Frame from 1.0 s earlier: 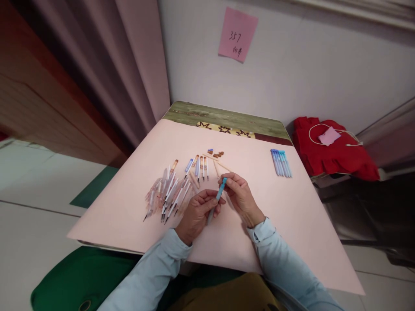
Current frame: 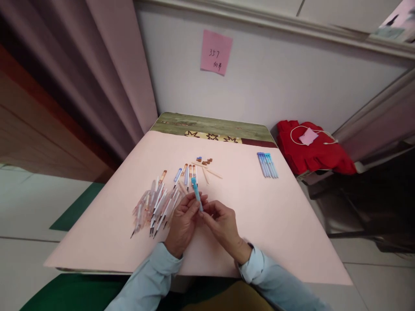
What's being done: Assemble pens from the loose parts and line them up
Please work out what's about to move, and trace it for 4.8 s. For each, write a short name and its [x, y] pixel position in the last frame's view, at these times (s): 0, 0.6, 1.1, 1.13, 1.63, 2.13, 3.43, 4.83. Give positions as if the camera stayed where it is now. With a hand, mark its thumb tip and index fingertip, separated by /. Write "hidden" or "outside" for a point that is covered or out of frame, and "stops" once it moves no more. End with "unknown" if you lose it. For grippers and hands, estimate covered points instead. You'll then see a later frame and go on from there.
light blue pen: [197, 194] [275, 168] [278, 166] [278, 166] [277, 165] [271, 166] stops
left hand: [200, 201]/[199, 194] [206, 206]/[209, 205] [206, 206]/[208, 205] [206, 206]/[208, 205] [208, 207]/[210, 206] [195, 188]/[199, 191] [160, 174]/[161, 176] [181, 187]/[182, 191]
right hand: [201, 214]/[202, 212] [270, 178]/[271, 178] unknown

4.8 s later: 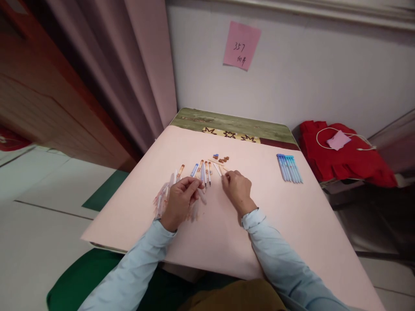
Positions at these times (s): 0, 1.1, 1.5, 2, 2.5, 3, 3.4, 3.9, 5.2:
peach pen barrel: [198, 177] [200, 183] [200, 185] [194, 180] [211, 197] [214, 198] [216, 196] [213, 191] [208, 192]
white ink refill: [218, 170] [217, 167] [217, 171] [228, 172] [232, 174] [231, 174] [223, 178] [212, 180] [201, 184]
left hand: [201, 181]/[201, 185] [201, 181]/[203, 182] [201, 183]/[204, 179] [196, 180]/[198, 180] [212, 197]/[213, 195] [216, 201]/[216, 199] [216, 202]/[219, 199] [216, 203]/[214, 201] [209, 192]/[201, 176]
right hand: [225, 176]/[227, 179] [225, 173]/[225, 177] [221, 181]/[219, 178] [227, 177]/[226, 173] [233, 173]/[233, 173] [231, 175]/[231, 174] [223, 181]/[219, 186] [226, 179]/[220, 185] [213, 202]/[211, 197]

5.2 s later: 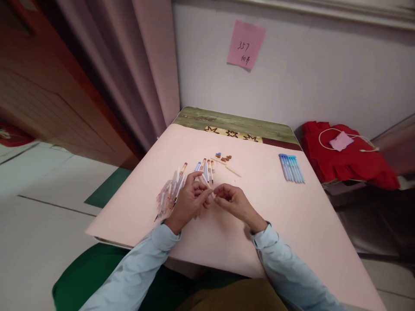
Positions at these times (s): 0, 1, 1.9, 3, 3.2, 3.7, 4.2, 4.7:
peach pen barrel: [211, 190] hidden hidden hidden hidden [239, 185] [216, 171] [215, 170]
white ink refill: [205, 181] hidden hidden hidden hidden [230, 179] [202, 165] [200, 165]
orange-tipped pen top section: [209, 165] [210, 165] [207, 185] [215, 200] [208, 174] [190, 165] [188, 163] [187, 162]
left hand: [213, 189]/[204, 174] [190, 178]/[191, 176] [205, 186]/[207, 184] [218, 196]/[221, 197] [211, 174]/[211, 176] [189, 165]/[188, 163] [189, 163]/[187, 161] [189, 161]/[187, 162]
right hand: [216, 199]/[214, 195] [215, 174]/[214, 164] [201, 203]/[204, 180] [216, 182]/[217, 192] [231, 172]/[229, 178] [240, 186]/[243, 189] [213, 171]/[213, 174] [216, 170]/[215, 172]

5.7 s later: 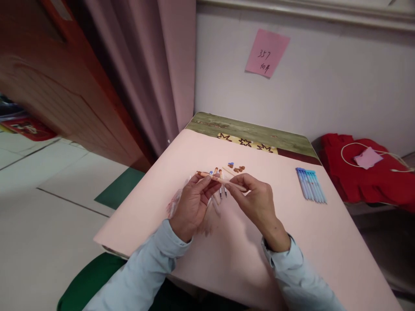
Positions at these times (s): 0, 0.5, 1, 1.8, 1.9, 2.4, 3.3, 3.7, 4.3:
peach pen barrel: [232, 184] [234, 193] [236, 191] [237, 190] [235, 193] [227, 197] [232, 197] stops
orange-tipped pen top section: [204, 174] [211, 179] [211, 181] [202, 177] [203, 178] [211, 176] [212, 186] stops
left hand: [212, 176]/[210, 177] [219, 182]/[216, 182] [220, 183]/[217, 184] [213, 180]/[208, 179] [217, 181]/[211, 180] [221, 182]/[218, 177] [219, 186]/[221, 187] stops
right hand: [228, 184]/[231, 186] [233, 195]/[237, 195] [238, 194]/[240, 194] [242, 193]/[241, 198] [237, 196]/[237, 197] [230, 204]/[227, 204] [236, 201]/[238, 200] [233, 203]/[235, 196] [232, 201]/[236, 199]

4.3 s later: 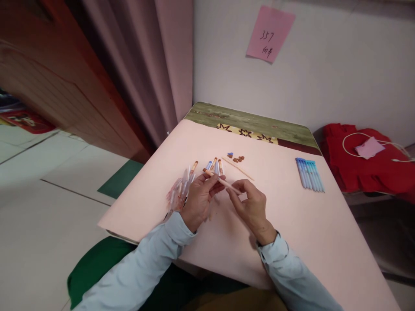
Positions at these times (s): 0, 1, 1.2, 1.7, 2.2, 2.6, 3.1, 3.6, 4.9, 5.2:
peach pen barrel: [228, 185] [237, 186] [236, 188] [233, 185] [230, 186] [224, 186] [222, 188] [226, 196] stops
orange-tipped pen top section: [209, 173] [214, 177] [212, 177] [210, 173] [210, 172] [210, 172] [214, 173] [216, 174] [231, 178] [233, 179]
left hand: [220, 174]/[218, 176] [208, 168]/[212, 175] [207, 167]/[211, 176] [218, 174]/[216, 175] [220, 175]/[214, 171] [221, 176]/[214, 171] [222, 178]/[220, 180] [224, 179]/[224, 185] [228, 182]/[231, 186] [230, 184]/[232, 186]
right hand: [230, 189]/[234, 187] [241, 189]/[242, 187] [239, 190]/[240, 189] [238, 188]/[238, 186] [231, 189]/[235, 186] [230, 189]/[228, 202] [223, 193]/[225, 194] [227, 193]/[221, 200] [246, 166]/[243, 162] [244, 167]/[238, 163]

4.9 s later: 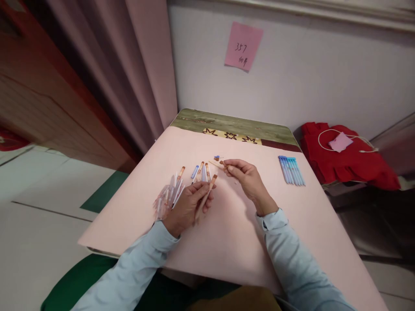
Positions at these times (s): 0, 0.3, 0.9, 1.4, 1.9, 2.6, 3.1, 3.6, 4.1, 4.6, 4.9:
peach pen barrel: [204, 201] [205, 200] [206, 195] [208, 190] [281, 165] [281, 166] [281, 169] [280, 173] stops
orange-tipped pen top section: [213, 181] [216, 181] [211, 177] [203, 174] [280, 156] [280, 161] stops
small brown pen cap: [222, 162] [222, 162] [213, 167] [201, 166] [279, 150] [279, 158] stops
slim peach pen tube: [229, 172] [229, 172] [229, 172] [229, 172] [229, 172] [229, 172] [229, 172] [218, 165] [220, 175] hidden hidden
left hand: [211, 185]/[216, 188] [213, 186]/[217, 188] [211, 184]/[213, 185] [208, 182]/[209, 182] [176, 167]/[177, 166] [181, 171]/[181, 170] [181, 171]/[180, 170] [171, 168]/[171, 167] [174, 169]/[174, 168] stops
right hand: [228, 168]/[226, 164] [225, 169]/[221, 165] [227, 170]/[224, 170] [209, 198]/[210, 199] [282, 173]/[282, 174] [282, 170]/[286, 173] [267, 165]/[267, 166] [224, 167]/[224, 167] [225, 179]/[228, 180] [209, 175]/[207, 162] [210, 175]/[208, 166]

